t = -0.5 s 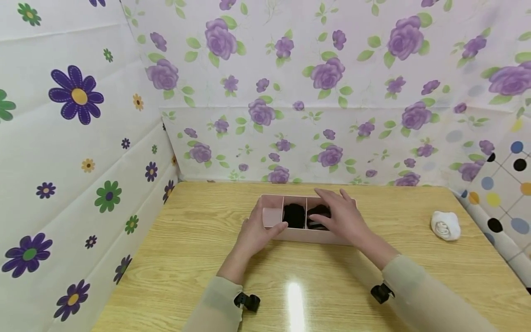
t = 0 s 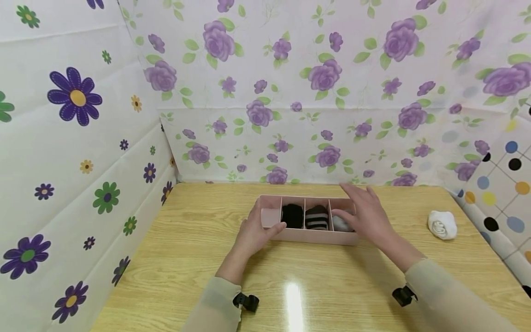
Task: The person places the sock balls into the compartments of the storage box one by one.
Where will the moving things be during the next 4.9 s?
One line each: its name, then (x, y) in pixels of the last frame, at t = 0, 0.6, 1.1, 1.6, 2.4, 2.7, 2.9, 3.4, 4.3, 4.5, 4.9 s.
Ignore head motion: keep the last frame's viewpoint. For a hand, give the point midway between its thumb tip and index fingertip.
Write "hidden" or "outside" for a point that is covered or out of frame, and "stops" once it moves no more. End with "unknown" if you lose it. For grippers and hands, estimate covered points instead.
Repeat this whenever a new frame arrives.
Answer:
white sock ball: (442, 225) (442, 225) (442, 225) (442, 225) (442, 225) (442, 225) (442, 224) (443, 223) (436, 220) (430, 216) (409, 203)
right hand: (332, 197) (364, 196) (392, 198) (416, 201) (431, 210) (432, 214) (433, 215) (432, 217) (424, 217) (419, 213) (397, 201)

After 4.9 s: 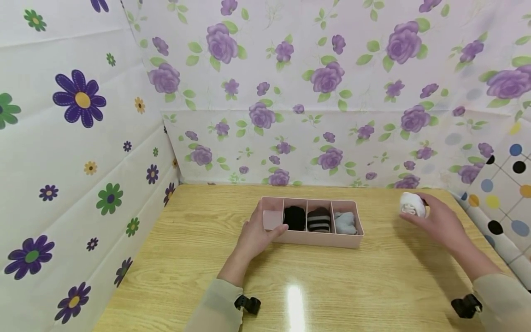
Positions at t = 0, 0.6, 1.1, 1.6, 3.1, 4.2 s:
white sock ball: (412, 206) (391, 200) (375, 197) (354, 194) (293, 200) (271, 214)
right hand: (400, 203) (380, 199) (363, 195) (344, 192) (284, 200) (273, 203)

